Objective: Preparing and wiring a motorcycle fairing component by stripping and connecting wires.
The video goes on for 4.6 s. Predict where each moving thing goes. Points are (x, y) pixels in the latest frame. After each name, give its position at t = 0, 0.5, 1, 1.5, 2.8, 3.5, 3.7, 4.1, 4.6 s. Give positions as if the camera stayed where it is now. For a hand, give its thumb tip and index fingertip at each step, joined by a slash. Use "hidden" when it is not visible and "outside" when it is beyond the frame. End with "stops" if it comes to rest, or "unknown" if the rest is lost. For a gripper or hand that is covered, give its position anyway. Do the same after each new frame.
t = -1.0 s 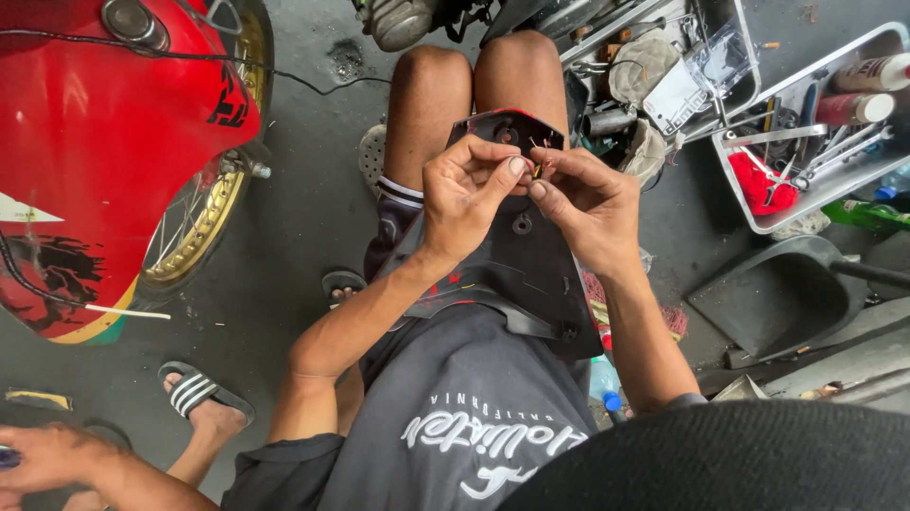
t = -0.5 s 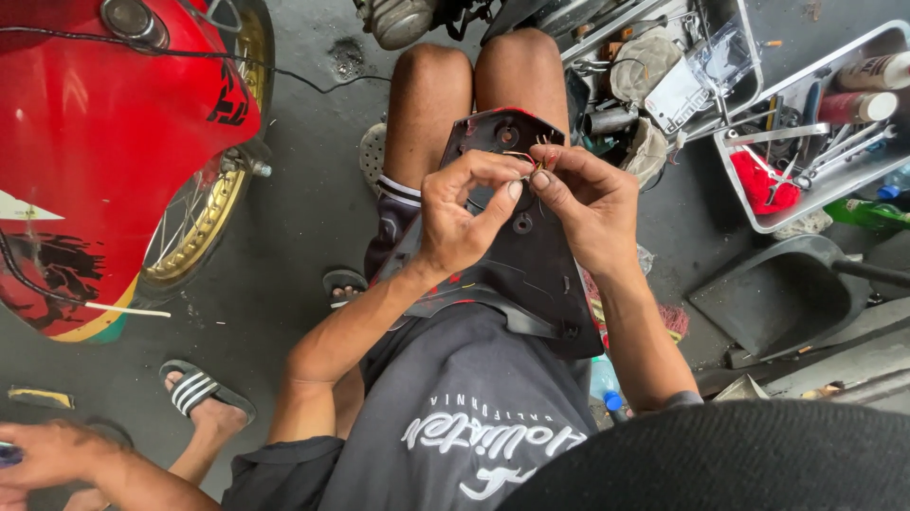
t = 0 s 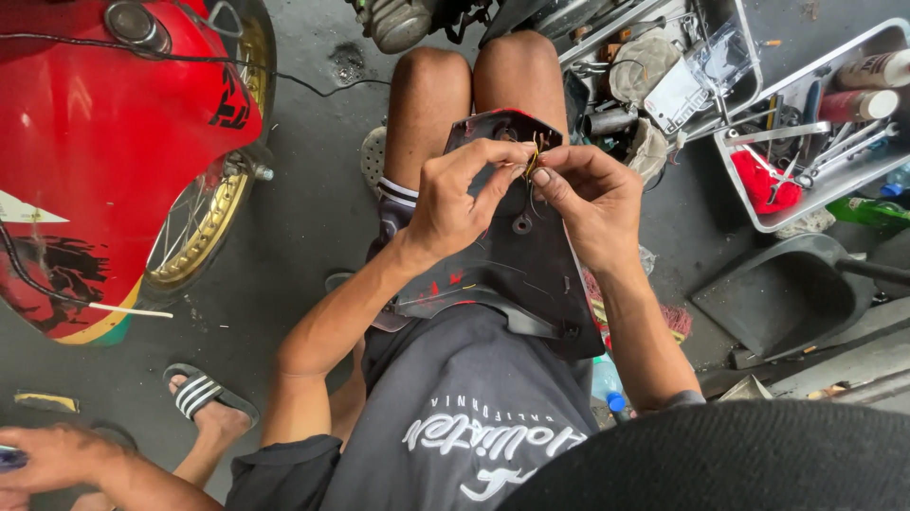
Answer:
left hand: (521, 163)/(532, 157) (525, 161)/(521, 159) (519, 167)/(511, 165) (514, 171)/(507, 172) (504, 190)/(505, 173) (506, 178)/(505, 196) (501, 182)/(500, 177) (513, 176)/(503, 199) (508, 174)/(507, 200)
right hand: (536, 171)/(544, 152) (544, 165)/(546, 158) (526, 180)/(545, 153) (521, 182)/(531, 162) (530, 175)/(524, 168) (532, 187)/(524, 179) (534, 179)/(529, 172) stops

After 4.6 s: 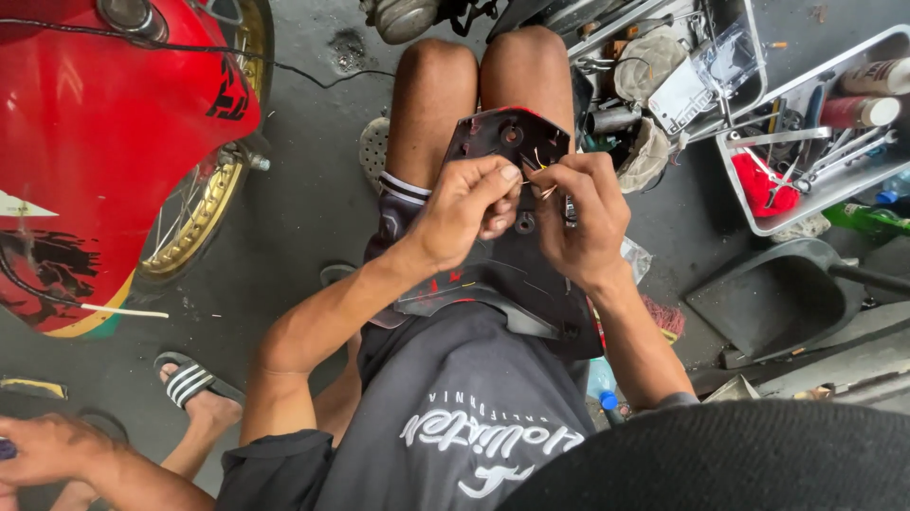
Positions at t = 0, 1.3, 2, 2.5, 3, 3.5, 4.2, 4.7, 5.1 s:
left hand: (517, 173)/(515, 199) (518, 178)/(518, 197) (521, 200)/(526, 212) (524, 181)/(524, 162) (522, 170)/(534, 171) (521, 172)/(517, 186) (524, 182)/(534, 176) (517, 180)/(526, 151) (517, 170)/(512, 196)
right hand: (543, 179)/(538, 173) (549, 183)/(542, 180) (549, 188)/(564, 171) (561, 179)/(558, 165) (537, 173)/(543, 161) (533, 174)/(533, 169) (545, 174)/(539, 173) (545, 177)/(537, 173) (543, 179)/(532, 176)

